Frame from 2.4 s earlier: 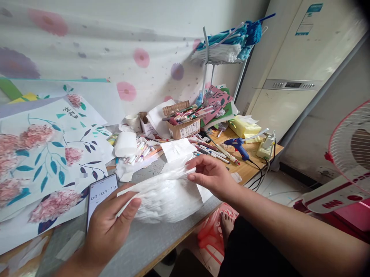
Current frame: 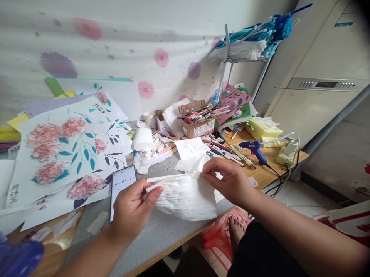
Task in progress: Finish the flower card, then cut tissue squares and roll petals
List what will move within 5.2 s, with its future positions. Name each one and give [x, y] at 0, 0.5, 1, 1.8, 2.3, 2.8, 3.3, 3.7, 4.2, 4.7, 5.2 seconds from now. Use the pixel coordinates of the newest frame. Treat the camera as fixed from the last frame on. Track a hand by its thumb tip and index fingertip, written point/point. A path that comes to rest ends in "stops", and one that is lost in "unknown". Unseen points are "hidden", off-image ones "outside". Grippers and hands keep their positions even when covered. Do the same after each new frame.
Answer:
crinkled white tissue stack: [183, 195] [185, 198] [186, 203] [191, 195] [184, 190] [190, 183] [198, 171] [197, 174] [198, 177] stops
left hand: [158, 187]/[156, 196] [161, 178]/[152, 162] [157, 173]/[167, 174] [175, 189]/[175, 185] [175, 188]/[172, 178] [177, 193]/[176, 189] [163, 181]/[167, 178] [166, 181]/[169, 177] [167, 183]/[169, 180] [172, 193]/[169, 188] [170, 187]/[161, 207]
right hand: [204, 174]/[205, 178] [205, 173]/[206, 173] [205, 173]/[204, 174] [205, 169]/[206, 160] [197, 183]/[197, 179] [202, 177]/[200, 171] [206, 166]/[208, 166] [206, 168]/[210, 169] [205, 169]/[205, 168] stops

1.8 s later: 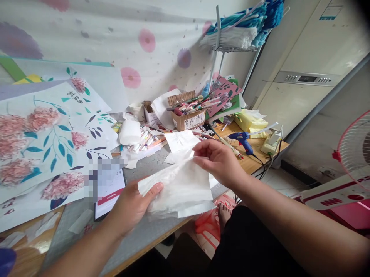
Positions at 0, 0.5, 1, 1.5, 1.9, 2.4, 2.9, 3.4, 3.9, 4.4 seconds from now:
crinkled white tissue stack: [179, 187] [172, 182] [178, 175] [187, 163] [185, 166] [186, 168] [185, 168] [184, 170] [180, 175] [174, 184]
left hand: [163, 182]/[164, 178] [163, 181]/[161, 171] [166, 186]/[164, 182] [149, 175]/[155, 171] [153, 175]/[157, 170] [155, 177]/[156, 173] [160, 186]/[157, 181] [156, 181]/[148, 200] [159, 185]/[162, 171] [156, 180]/[162, 171]
right hand: [194, 161]/[194, 151] [186, 175]/[186, 171] [191, 169]/[189, 163] [194, 158]/[196, 158] [194, 159]/[198, 160] [194, 160]/[194, 159] [193, 161]/[192, 157] [193, 161]/[192, 158] [191, 165]/[190, 161] [188, 176]/[186, 172]

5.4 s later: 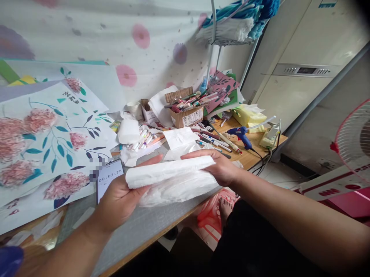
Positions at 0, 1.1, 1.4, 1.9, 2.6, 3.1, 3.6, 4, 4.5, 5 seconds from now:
crinkled white tissue stack: [172, 179] [181, 169] [178, 171] [173, 173] [170, 171] [153, 162] [151, 182] [149, 182] [153, 195] [173, 192]
left hand: [154, 179]/[157, 161] [148, 173]/[145, 170] [141, 165]/[159, 166] [155, 173]/[156, 167] [153, 169]/[154, 164] [142, 167]/[155, 167] [159, 175]/[160, 170] [158, 177]/[164, 169] [164, 194]/[167, 172] [165, 182]/[169, 175]
right hand: [193, 170]/[186, 160] [201, 165]/[196, 159] [196, 170]/[191, 164] [193, 172]/[184, 175] [192, 173]/[185, 176] [174, 174]/[168, 172] [150, 179]/[160, 176] [153, 179]/[153, 171] [162, 180]/[167, 178] [180, 155]/[185, 160]

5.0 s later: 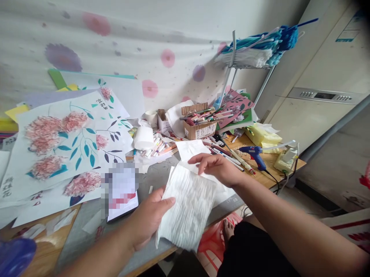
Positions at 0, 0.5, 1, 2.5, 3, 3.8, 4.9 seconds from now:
crinkled white tissue stack: [185, 206] [183, 210] [186, 212] [181, 223] [179, 224] [177, 227] [177, 232]
left hand: [179, 195]/[182, 187] [179, 193]/[181, 180] [180, 198]/[182, 179] [179, 196]/[186, 187] [176, 188]/[186, 192] [174, 189]/[184, 188] [187, 203]/[187, 204]
right hand: [197, 169]/[201, 175] [184, 183]/[187, 182] [185, 181]/[183, 171] [180, 187]/[183, 189] [183, 189]/[185, 190] [179, 189]/[183, 193] [176, 191]/[182, 193]

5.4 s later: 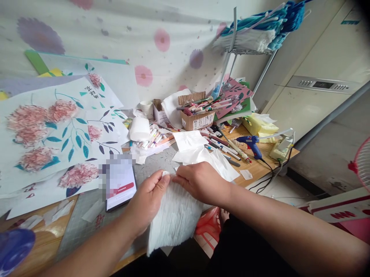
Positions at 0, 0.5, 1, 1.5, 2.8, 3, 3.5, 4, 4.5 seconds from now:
crinkled white tissue stack: [175, 212] [176, 201] [175, 183] [177, 178] [175, 174] [175, 175] [175, 176] [179, 178] [183, 192]
left hand: [172, 175]/[176, 179] [178, 178]/[180, 184] [164, 163]/[168, 163] [176, 176]/[174, 168] [168, 168]/[168, 164] [168, 167]/[168, 165] [168, 168]/[167, 165] [166, 168]/[166, 172] [168, 178]/[166, 175]
right hand: [172, 180]/[182, 184] [179, 180]/[185, 176] [182, 184]/[183, 179] [185, 177]/[186, 174] [197, 159]/[203, 162] [198, 159]/[204, 161] [191, 166]/[191, 148] [187, 178]/[193, 180] [201, 178]/[197, 180]

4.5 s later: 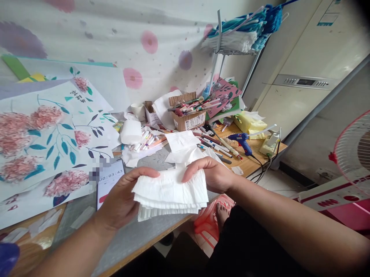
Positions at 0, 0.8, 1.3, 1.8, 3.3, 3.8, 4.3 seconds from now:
crinkled white tissue stack: [171, 193] [172, 191] [160, 173] [154, 192] [151, 175] [161, 175] [169, 190]
left hand: [156, 180]/[155, 177] [161, 181]/[147, 185] [156, 175]/[154, 156] [146, 168]/[153, 170] unknown
right hand: [188, 177]/[186, 180] [192, 183]/[188, 195] [187, 178]/[170, 182] [174, 171]/[175, 177] [152, 208]/[164, 203] [165, 162]/[172, 177] [168, 176]/[172, 170]

